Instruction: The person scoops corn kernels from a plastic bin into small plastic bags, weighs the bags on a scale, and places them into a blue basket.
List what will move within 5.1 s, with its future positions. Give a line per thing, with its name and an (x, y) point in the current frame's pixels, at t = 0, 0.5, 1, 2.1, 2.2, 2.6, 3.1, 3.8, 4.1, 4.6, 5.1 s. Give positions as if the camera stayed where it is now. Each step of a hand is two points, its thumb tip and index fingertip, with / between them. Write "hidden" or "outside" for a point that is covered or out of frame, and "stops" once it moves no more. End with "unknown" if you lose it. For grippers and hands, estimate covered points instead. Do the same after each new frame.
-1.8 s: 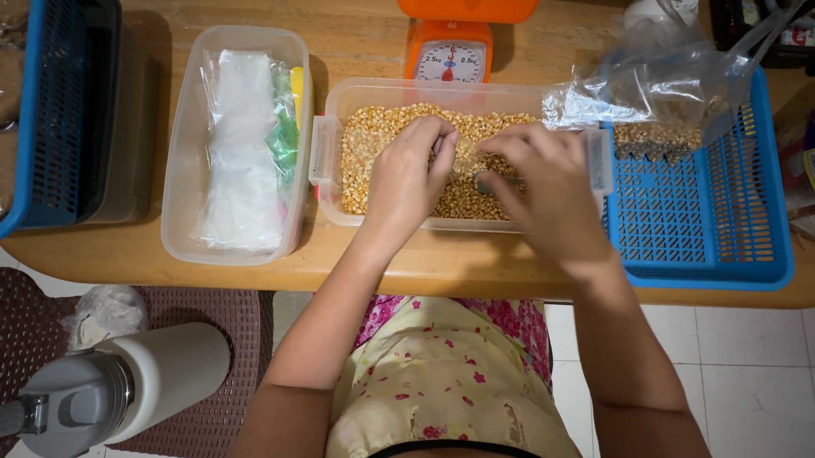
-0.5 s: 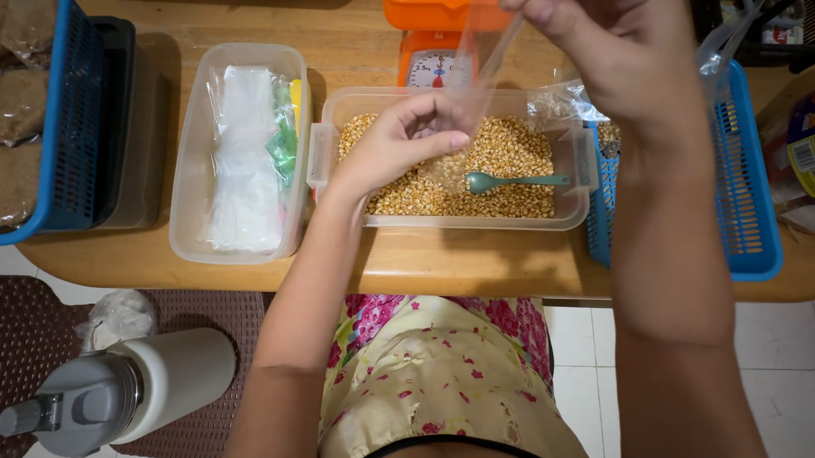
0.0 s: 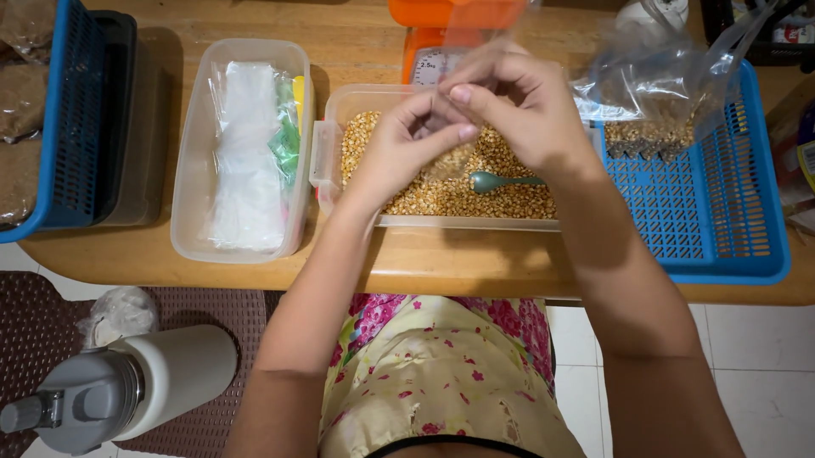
small clear plastic bag of corn kernels: (458, 134) (495, 112) (486, 126) hidden hidden outside outside (455, 129) (477, 112) (437, 136) (414, 151)
left hand: (476, 134)/(464, 131) (486, 181)/(480, 182) (483, 180)/(490, 155) (441, 152)/(434, 124) (441, 150)/(438, 126) (442, 150)/(439, 126) (442, 151)/(439, 132) (477, 173)/(482, 153) (461, 170)/(461, 173) (392, 183)/(383, 180) (380, 174)/(355, 170)
right hand: (454, 94)/(447, 84) (537, 34)/(536, 38) (489, 68)/(478, 65) unknown

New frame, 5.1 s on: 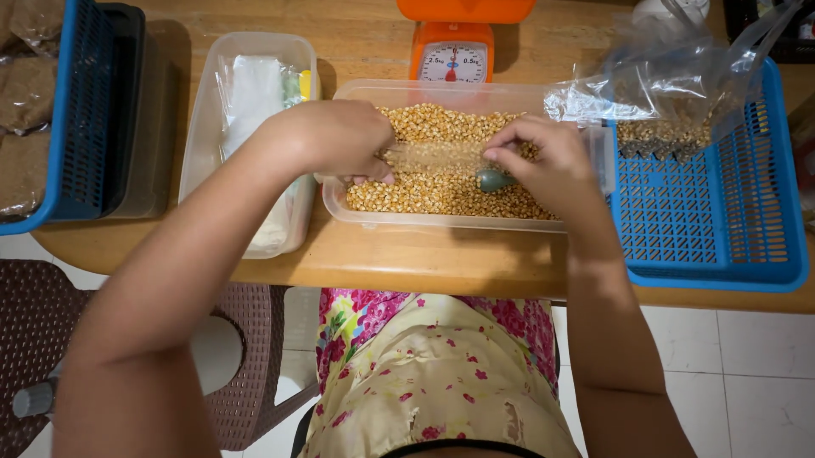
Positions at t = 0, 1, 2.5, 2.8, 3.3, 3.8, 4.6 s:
small clear plastic bag of corn kernels: (420, 156) (405, 140) (454, 116) (453, 120) (457, 124) (458, 125) (451, 125)
left hand: (385, 179)/(360, 174) (375, 165)/(342, 178) (446, 93)/(492, 84) (435, 73)/(490, 63) (443, 70)/(499, 56) (438, 72)/(496, 60) (435, 72)/(486, 55)
right hand: (486, 155)/(485, 150) (512, 126)/(505, 110) (437, 183)/(431, 168) (447, 190)/(437, 178) (439, 208)/(437, 173) (442, 198)/(432, 189) (437, 198)/(425, 197)

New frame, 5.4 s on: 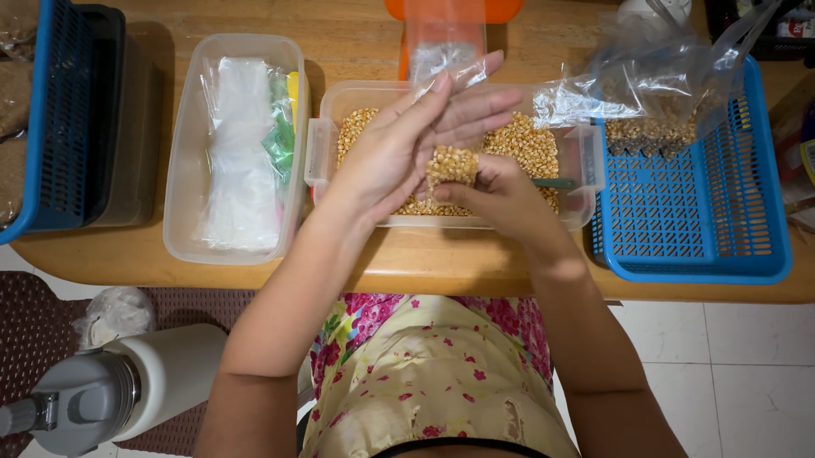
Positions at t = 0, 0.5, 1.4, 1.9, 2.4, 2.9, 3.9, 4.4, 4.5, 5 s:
small clear plastic bag of corn kernels: (450, 130) (451, 137) (441, 142) (447, 150) (462, 145) (429, 152) (383, 149) (388, 137) (413, 124) (424, 141)
left hand: (447, 78)/(495, 61) (455, 78)/(503, 57) (453, 87)/(500, 72) (458, 157)/(476, 76) (461, 189)/(473, 192) (389, 185)/(361, 201) (351, 162)/(312, 180) (361, 163)/(336, 184) (373, 165)/(362, 183) (433, 118)/(473, 127)
right hand: (432, 196)/(434, 194) (432, 204)/(423, 190) (425, 197)/(427, 181) (441, 143)/(428, 140) (513, 88)/(499, 79) (510, 122)/(511, 121) (463, 151)/(464, 149) (496, 104)/(492, 100) (505, 66)/(507, 60) (457, 36)/outside

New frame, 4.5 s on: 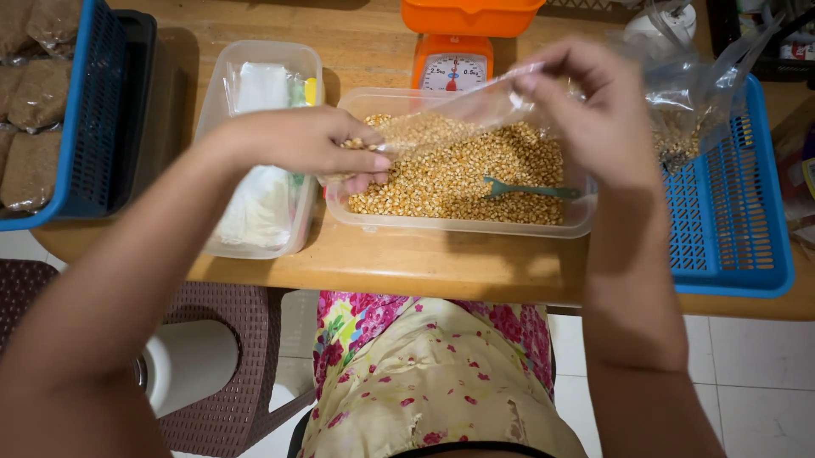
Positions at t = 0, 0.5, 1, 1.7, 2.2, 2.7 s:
small clear plastic bag of corn kernels: (427, 130) (437, 146) (434, 130) (451, 148) (460, 155) (467, 155)
left hand: (387, 167)/(376, 185) (448, 123)/(485, 134) (435, 94)/(480, 84) (471, 110)/(511, 113) (488, 107)/(527, 101) (499, 106)/(520, 110)
right hand: (517, 78)/(519, 72) (475, 47)/outside (440, 185)/(428, 182) (440, 206)/(430, 190) (439, 211)/(432, 191) (439, 212)/(425, 193)

